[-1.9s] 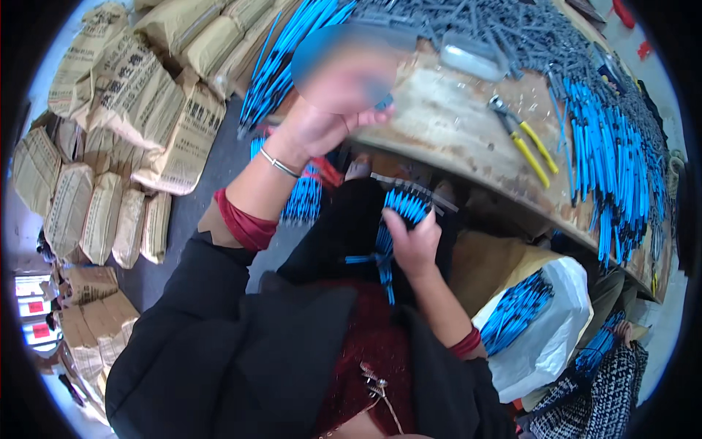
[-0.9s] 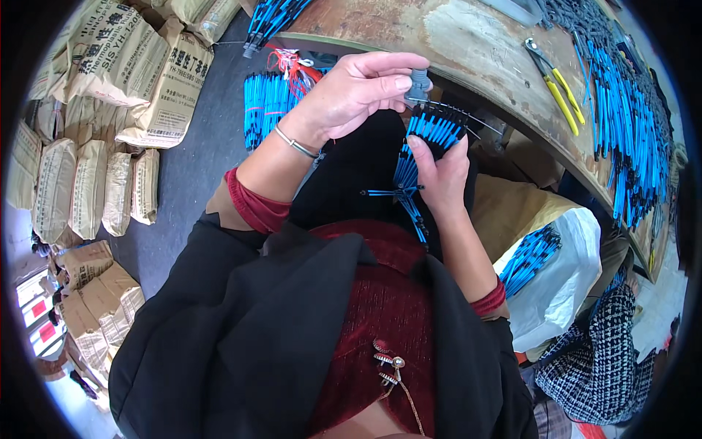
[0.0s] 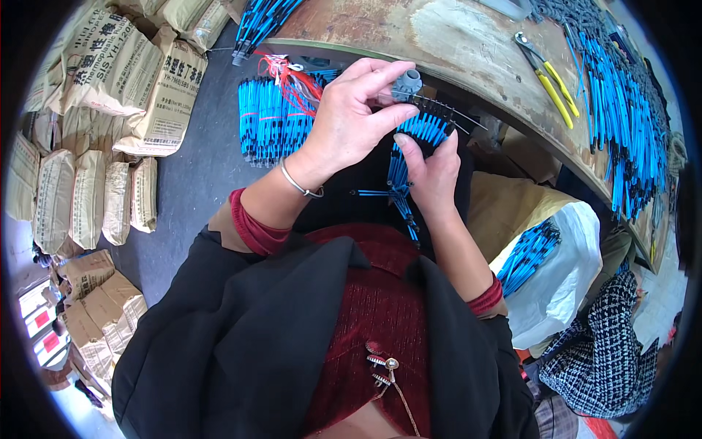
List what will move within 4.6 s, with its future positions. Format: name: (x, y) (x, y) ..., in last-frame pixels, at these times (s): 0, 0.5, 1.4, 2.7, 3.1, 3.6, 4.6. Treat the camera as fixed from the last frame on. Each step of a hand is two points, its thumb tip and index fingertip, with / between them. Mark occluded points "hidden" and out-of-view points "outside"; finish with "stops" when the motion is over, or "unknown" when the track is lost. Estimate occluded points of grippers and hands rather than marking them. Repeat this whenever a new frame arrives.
bundle of blue umbrella ribs strung on wire: (419, 134) (418, 135) (406, 133) (399, 162) (410, 158) (404, 151) (367, 149)
grey notched plastic hub: (407, 86) (404, 89) (394, 89) (397, 114) (415, 106) (408, 83) (352, 90)
left hand: (408, 113)/(413, 67) (406, 115)/(403, 73) (393, 115)/(391, 82) (383, 129)/(405, 97) (406, 120)/(423, 92) (412, 106)/(400, 91) (370, 114)/(373, 94)
right hand: (400, 135)/(425, 121) (400, 137)/(424, 124) (398, 130)/(417, 117) (404, 135)/(389, 129) (416, 132)/(400, 128) (409, 120)/(409, 114) (367, 123)/(382, 124)

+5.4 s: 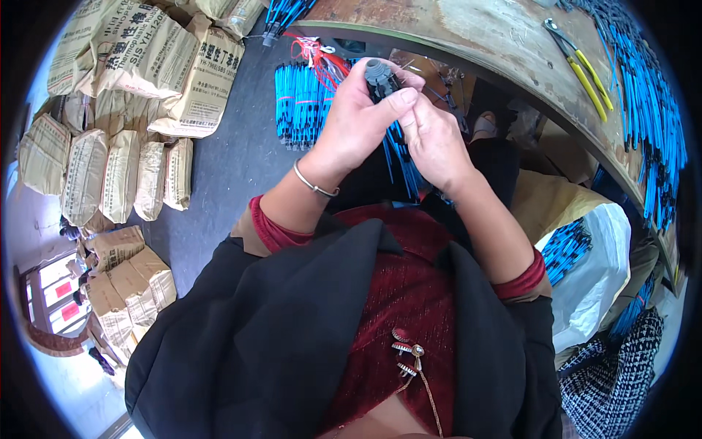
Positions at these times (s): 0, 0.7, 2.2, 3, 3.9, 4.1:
bundle of blue umbrella ribs strung on wire: (395, 137) (405, 154) (421, 149) (420, 149) (421, 159) (419, 168)
grey notched plastic hub: (378, 75) (382, 93) (407, 91) (423, 85) (438, 97) (443, 104)
yellow-handled cutting pliers: (578, 63) (578, 63) (578, 63) (578, 58) (523, 133) (519, 127)
left hand: (409, 94)/(402, 71) (416, 116)/(416, 93) (434, 108)/(438, 102) (451, 104)/(455, 92) (482, 155)/(464, 111) (484, 166)/(467, 115)
right hand: (397, 110)/(398, 88) (410, 128)/(408, 121) (449, 139)/(451, 136) (586, 76)/(597, 64) (520, 145)/(528, 99) (539, 138)/(518, 105)

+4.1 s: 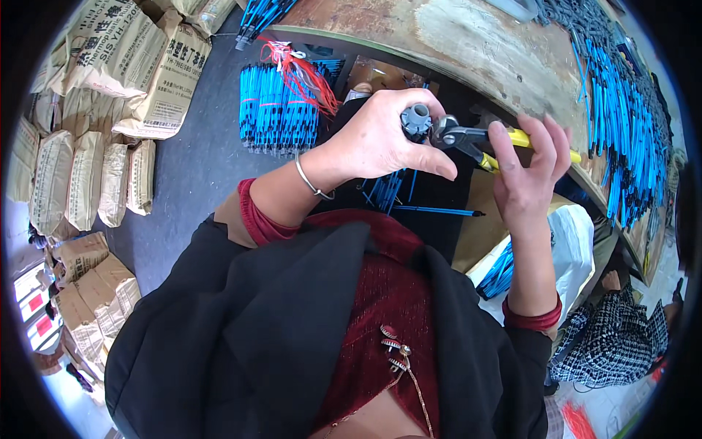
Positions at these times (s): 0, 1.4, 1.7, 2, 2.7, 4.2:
bundle of blue umbrella ribs strung on wire: (389, 181) (398, 187) (402, 196) (398, 186) (400, 189) (400, 162)
grey notched plastic hub: (416, 120) (427, 138) (437, 165) (430, 137) (437, 142) (409, 107)
yellow-handled cutting pliers: (488, 145) (490, 180) (472, 230) (494, 178) (488, 192) (498, 171)
left hand: (452, 180)/(438, 130) (445, 190)/(457, 149) (442, 206)/(461, 174) (448, 183)/(456, 149) (458, 186)/(458, 159) (440, 155)/(451, 118)
right hand: (506, 151)/(489, 123) (495, 238)/(497, 190) (480, 286)/(451, 253) (496, 262)/(482, 216) (499, 228)/(494, 178) (473, 205)/(477, 183)

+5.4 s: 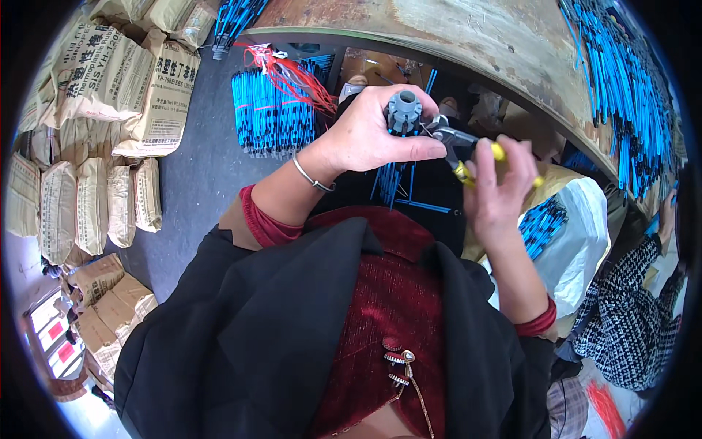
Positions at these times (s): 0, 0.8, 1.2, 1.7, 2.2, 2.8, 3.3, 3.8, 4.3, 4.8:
bundle of blue umbrella ribs strung on wire: (393, 170) (394, 178) (393, 172) (391, 178) (391, 184) (392, 186) (394, 182) (385, 159) (366, 167) (367, 109)
grey notched plastic hub: (404, 109) (408, 123) (404, 113) (407, 120) (401, 127) (413, 128) (407, 121) (378, 83) (327, 119) (198, 78)
yellow-handled cutting pliers: (474, 156) (474, 183) (475, 167) (472, 177) (459, 192) (474, 190) (468, 192) (538, 59) (539, 75) (539, 75)
left hand: (433, 159)/(434, 122) (429, 182)/(439, 147) (425, 174)/(437, 137) (430, 178)/(439, 142) (426, 188)/(436, 155) (439, 180)/(437, 152) (432, 177)/(438, 146) (407, 136)/(410, 105) (371, 152)/(366, 131) (215, 64)/(231, 50)
right hand: (481, 166)/(471, 143) (488, 222)/(485, 167) (486, 222)/(490, 164) (482, 232)/(484, 177) (477, 252)/(467, 181) (486, 212)/(473, 169) (485, 224)/(473, 180) (537, 86)/(555, 68) (400, 151)/(374, 115) (461, 178)/(486, 142)

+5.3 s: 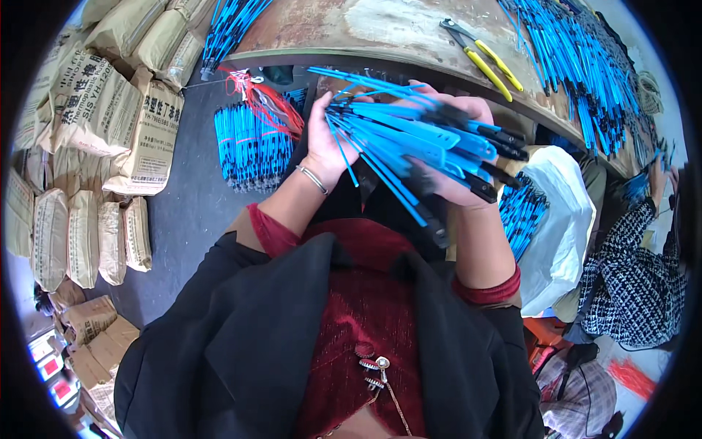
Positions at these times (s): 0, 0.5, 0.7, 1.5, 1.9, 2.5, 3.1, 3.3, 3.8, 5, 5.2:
bundle of blue umbrella ribs strung on wire: (411, 140) (400, 192) (394, 202) (407, 174) (405, 172) (409, 184) (404, 172) (407, 172) (392, 162) (397, 136) (398, 134)
left hand: (329, 92)/(357, 95) (308, 141)/(306, 149) (355, 155)/(358, 151) (389, 160)/(391, 167) (395, 167)/(392, 174) (398, 181)/(397, 189) (336, 140)/(340, 157) (364, 146)/(366, 159) (374, 145)/(375, 153) (350, 121)/(373, 122) (391, 160)/(395, 134)
right hand: (406, 156)/(443, 95) (406, 200)/(419, 173) (403, 212)/(404, 184) (398, 174)/(416, 125) (401, 167)/(412, 126) (399, 174)/(416, 137) (436, 165)/(450, 126) (414, 152)/(432, 122) (389, 151)/(411, 121) (398, 126)/(419, 107) (393, 125)/(417, 107)

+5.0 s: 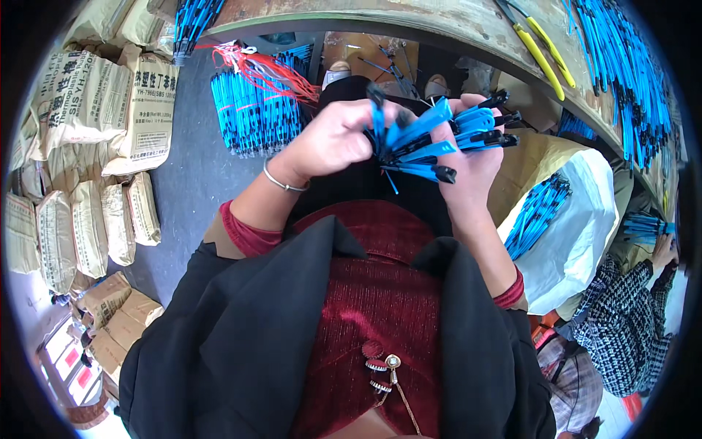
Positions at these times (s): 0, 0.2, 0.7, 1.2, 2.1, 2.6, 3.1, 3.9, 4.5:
bundle of blue umbrella ribs strung on wire: (428, 134) (430, 131) (384, 162) (387, 167) (383, 146) (396, 142) (401, 139) (435, 128) (437, 121)
left hand: (370, 118)/(397, 109) (420, 167)/(426, 129) (375, 172)/(385, 152) (379, 179)/(380, 164) (378, 135)/(383, 116) (395, 144)/(398, 130) (408, 139)/(402, 130) unknown
right hand: (430, 120)/(457, 96) (424, 119)/(455, 95) (466, 231)/(511, 97) (396, 185)/(393, 158) (395, 200)/(403, 133) (398, 156)/(420, 117) (389, 160)/(407, 144) (428, 143)/(441, 131) (430, 135)/(453, 125)

